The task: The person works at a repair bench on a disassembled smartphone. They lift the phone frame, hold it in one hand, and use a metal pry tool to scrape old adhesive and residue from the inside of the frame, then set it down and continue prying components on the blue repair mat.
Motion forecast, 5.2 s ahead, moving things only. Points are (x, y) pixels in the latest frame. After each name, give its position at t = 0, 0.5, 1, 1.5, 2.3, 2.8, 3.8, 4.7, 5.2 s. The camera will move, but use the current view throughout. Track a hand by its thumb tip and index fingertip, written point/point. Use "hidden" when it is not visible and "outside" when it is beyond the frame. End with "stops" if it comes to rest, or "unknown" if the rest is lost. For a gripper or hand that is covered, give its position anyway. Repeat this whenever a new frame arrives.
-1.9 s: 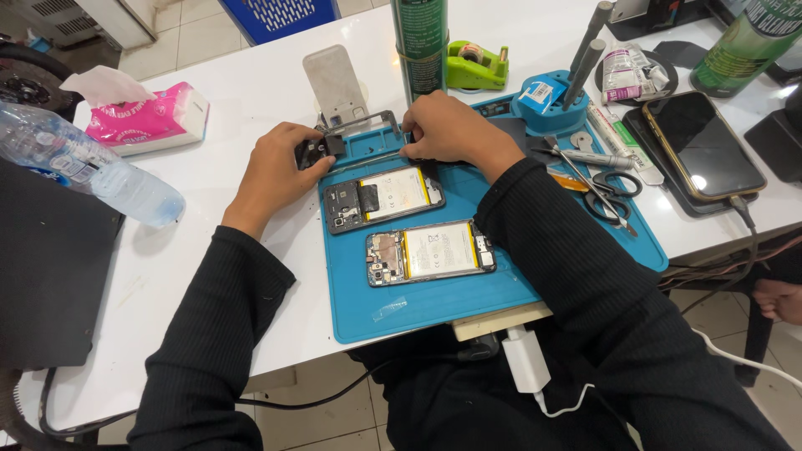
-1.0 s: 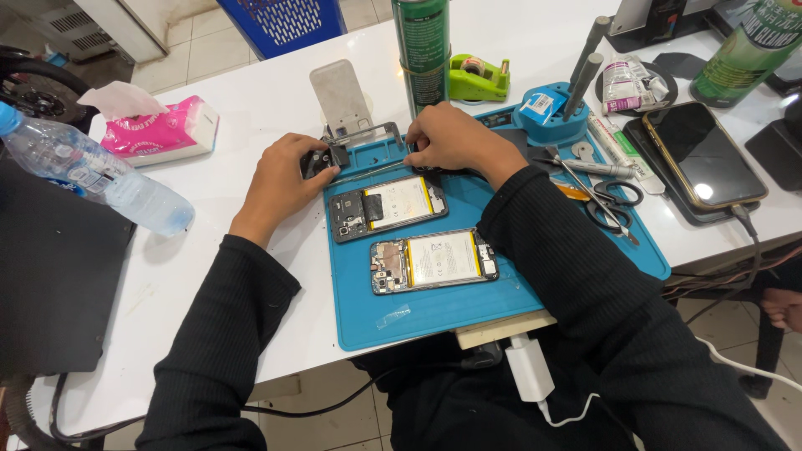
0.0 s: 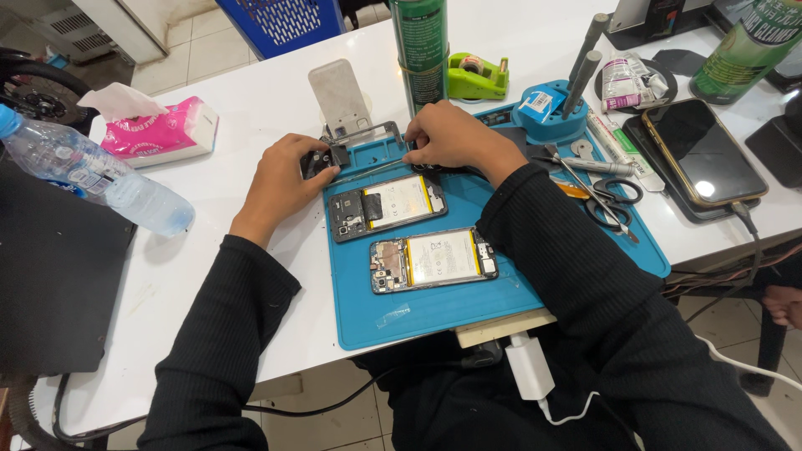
metal pry tool: (595, 197) (595, 197) (595, 197) (595, 197) (595, 197) (595, 197) (613, 214) (645, 227) (611, 239)
left hand: (342, 168)/(332, 146) (343, 168)/(332, 145) (370, 168)/(357, 147) (370, 175)/(357, 156) (500, 314)/(503, 255) (497, 317)/(498, 248) (480, 306)/(478, 245) (502, 310)/(501, 254) (508, 305)/(497, 240)
right hand: (401, 165)/(404, 140) (396, 167)/(399, 140) (423, 162)/(429, 137) (429, 146)/(438, 118) (597, 230)/(600, 215) (645, 191)/(646, 181) (625, 229)/(630, 224) (618, 271)/(619, 264) (563, 275)/(563, 271)

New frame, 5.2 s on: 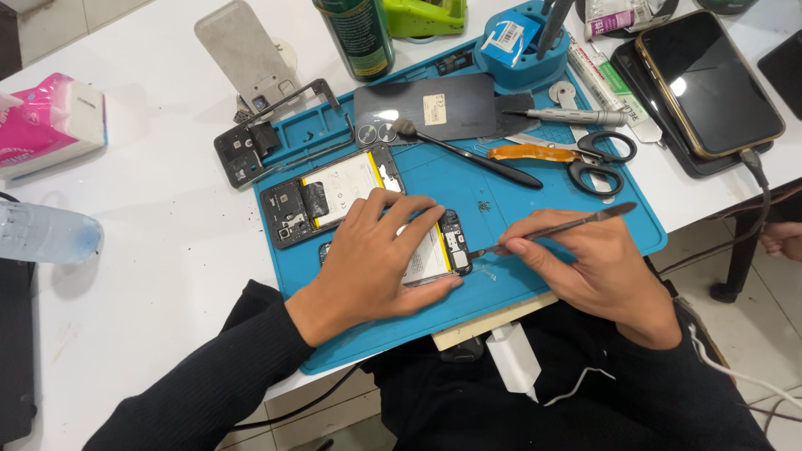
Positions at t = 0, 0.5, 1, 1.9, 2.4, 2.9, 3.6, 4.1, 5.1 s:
opened smartphone chassis with copper-shielded board: (397, 256) (397, 256) (397, 256) (397, 256) (397, 256) (397, 256) (397, 256) (395, 228) (407, 239)
metal pry tool: (553, 229) (553, 221) (526, 247) (557, 212) (565, 193) (596, 175) (637, 131) (585, 152) (429, 219)
white phone battery with yellow edges: (420, 253) (420, 253) (420, 253) (420, 253) (420, 253) (420, 253) (420, 253) (409, 225) (422, 235)
small black and silver speaker module: (457, 246) (457, 246) (457, 246) (457, 246) (457, 246) (453, 225) (441, 170) stops
left hand: (455, 285)/(436, 213) (455, 277)/(438, 208) (453, 278)/(432, 210) (449, 267)/(429, 203) (457, 265)/(434, 198) (458, 256)/(440, 197) (437, 148)/(432, 111) (415, 262)/(389, 191) (402, 276)/(324, 237)
right hand: (512, 246)/(512, 240) (513, 243)/(512, 235) (491, 268)/(489, 248) (501, 241)/(492, 237) (512, 224)/(496, 228) (535, 208)/(512, 210) (574, 155)/(546, 156) (552, 172)/(531, 165) (442, 269)/(437, 200)

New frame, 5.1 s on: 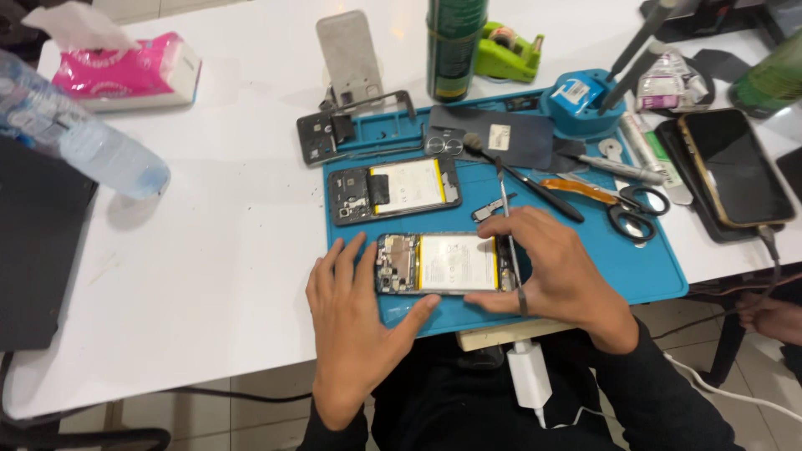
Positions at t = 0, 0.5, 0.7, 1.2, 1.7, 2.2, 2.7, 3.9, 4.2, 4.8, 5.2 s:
opened smartphone chassis with copper-shielded board: (445, 263) (415, 243) (381, 246) (403, 242) (404, 244) (410, 245) (415, 246) (287, 282) (244, 303) (269, 301) (272, 305)
metal pry tool: (511, 238) (517, 237) (490, 252) (551, 278) (560, 294) (565, 299) (557, 252) (556, 282) (441, 293) (503, 291) (593, 304)
white phone battery with yellow edges: (457, 263) (443, 249) (404, 253) (423, 250) (424, 254) (429, 255) (431, 259) (448, 239) (379, 274) (391, 278) (391, 278)
left hand: (433, 297)/(368, 244) (420, 310)/(359, 238) (393, 268)/(344, 220) (410, 257)/(377, 214) (412, 263)/(380, 221) (416, 264)/(388, 222) (419, 262)/(397, 221) (317, 305)/(247, 267) (272, 317)/(193, 300) (299, 313)/(221, 293) (305, 310)/(225, 294)
right hand: (473, 298)/(484, 233) (437, 295)/(483, 224) (453, 286)/(456, 216) (517, 286)/(495, 255) (504, 291)/(495, 258) (505, 293)/(499, 260) (526, 238)/(494, 248) (475, 255)/(486, 249) (394, 288)/(408, 285) (471, 307)/(493, 296) (556, 275)/(573, 277)

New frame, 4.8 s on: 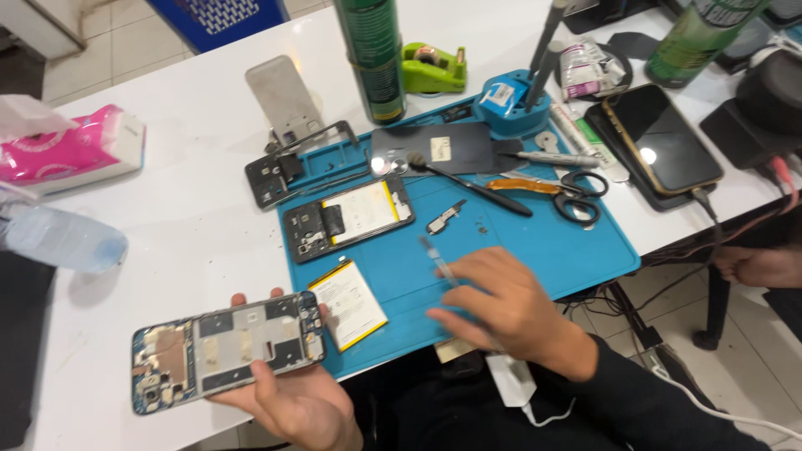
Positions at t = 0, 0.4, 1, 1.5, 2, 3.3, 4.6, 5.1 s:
opened smartphone chassis with copper-shielded board: (228, 352) (232, 355) (233, 341) (233, 343) (310, 305) (399, 293) (408, 313) (411, 311)
metal pry tool: (461, 296) (552, 292) (491, 305) (399, 346) (474, 282) (487, 268) (526, 253) (524, 248)
white phone battery with yellow edges: (348, 304) (348, 304) (348, 304) (337, 311) hidden (332, 310) stops
left hand: (262, 358)/(183, 351) (269, 353)/(188, 352) (255, 359)/(183, 340) (254, 364)/(186, 345) (335, 333)/(272, 281) (341, 278)/(349, 227) (354, 284)/(380, 237) (355, 283)/(382, 235)
right hand: (434, 317)/(453, 303) (512, 270)/(529, 269) (453, 310)/(464, 293) (371, 354)/(384, 337) (436, 285)/(429, 266) (444, 265)/(430, 242) (471, 254)/(453, 240) (471, 250)/(453, 235)

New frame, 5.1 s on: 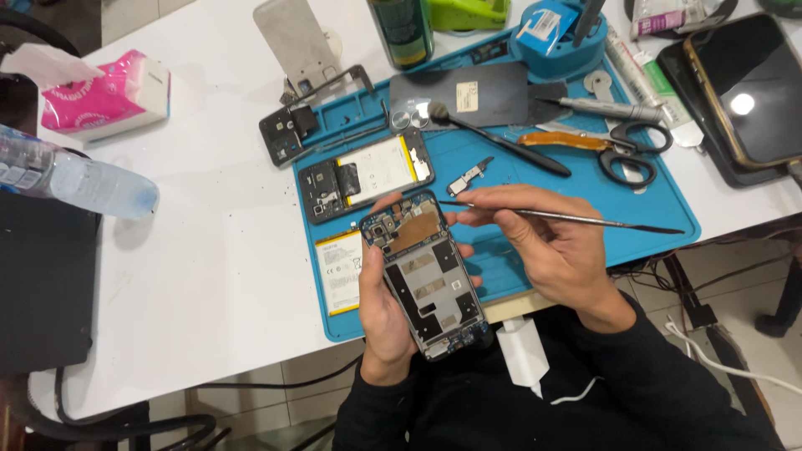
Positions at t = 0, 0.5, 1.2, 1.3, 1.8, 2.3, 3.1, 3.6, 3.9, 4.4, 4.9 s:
metal pry tool: (559, 217) (563, 213) (559, 215) (559, 219) (584, 219) (471, 272) (604, 224) (564, 229) (567, 232) (561, 225) (574, 213)
left hand: (367, 244)/(401, 192) (378, 245)/(404, 195) (379, 243)/(402, 194) (377, 243)/(402, 194) (413, 239)/(413, 191) (413, 237)/(408, 193) (413, 235)/(416, 187) (413, 237)/(415, 191) (416, 230)/(419, 185) (419, 233)/(421, 187) (409, 237)/(421, 190)
right hand: (496, 215)/(477, 197) (501, 213)/(479, 194) (498, 215)/(479, 196) (497, 216)/(479, 198) (519, 201)/(490, 196) (477, 240)/(448, 209) (522, 221)/(505, 191) (505, 223)/(496, 201) (502, 221)/(496, 193) (505, 216)/(500, 195) (515, 209)/(498, 197)

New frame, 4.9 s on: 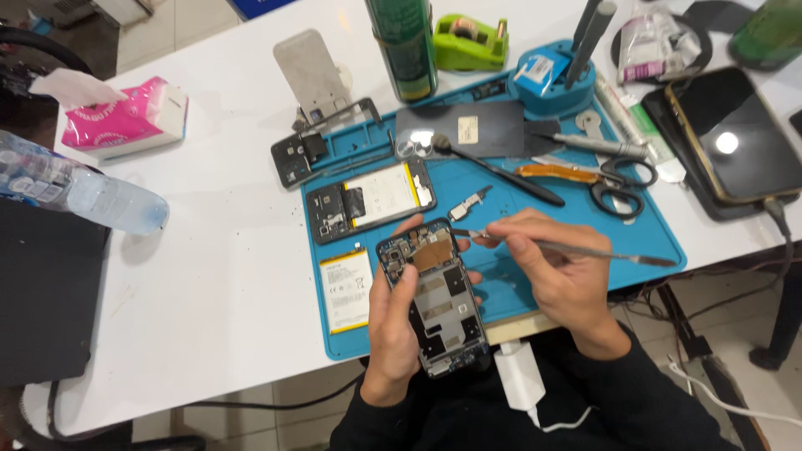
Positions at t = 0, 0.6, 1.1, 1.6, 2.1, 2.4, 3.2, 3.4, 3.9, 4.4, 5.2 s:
opened smartphone chassis with copper-shielded board: (434, 297) (433, 309) (439, 307) (446, 302) (448, 307) (448, 308) (447, 310) (448, 314) (450, 320) stops
metal pry tool: (563, 247) (559, 230) (570, 243) (563, 255) (578, 218) (573, 214) (485, 260) (464, 272) (483, 291) (479, 300) (472, 297)
left hand: (406, 265)/(419, 220) (376, 265)/(425, 221) (384, 265)/(429, 220) (395, 262)/(437, 211) (397, 259)/(449, 216) (396, 260)/(449, 218) (385, 264)/(449, 223) (386, 270)/(453, 252) (393, 272)/(462, 269) (394, 274)/(463, 281) (398, 270)/(460, 264)
right hand: (507, 241)/(492, 230) (520, 233)/(495, 228) (530, 244)/(506, 226) (511, 247)/(497, 226) (547, 213)/(514, 212) (551, 209)/(516, 214) (496, 266)/(487, 237) (457, 298)/(444, 233) (447, 286)/(451, 238) (441, 288)/(453, 240) (433, 286)/(445, 244)

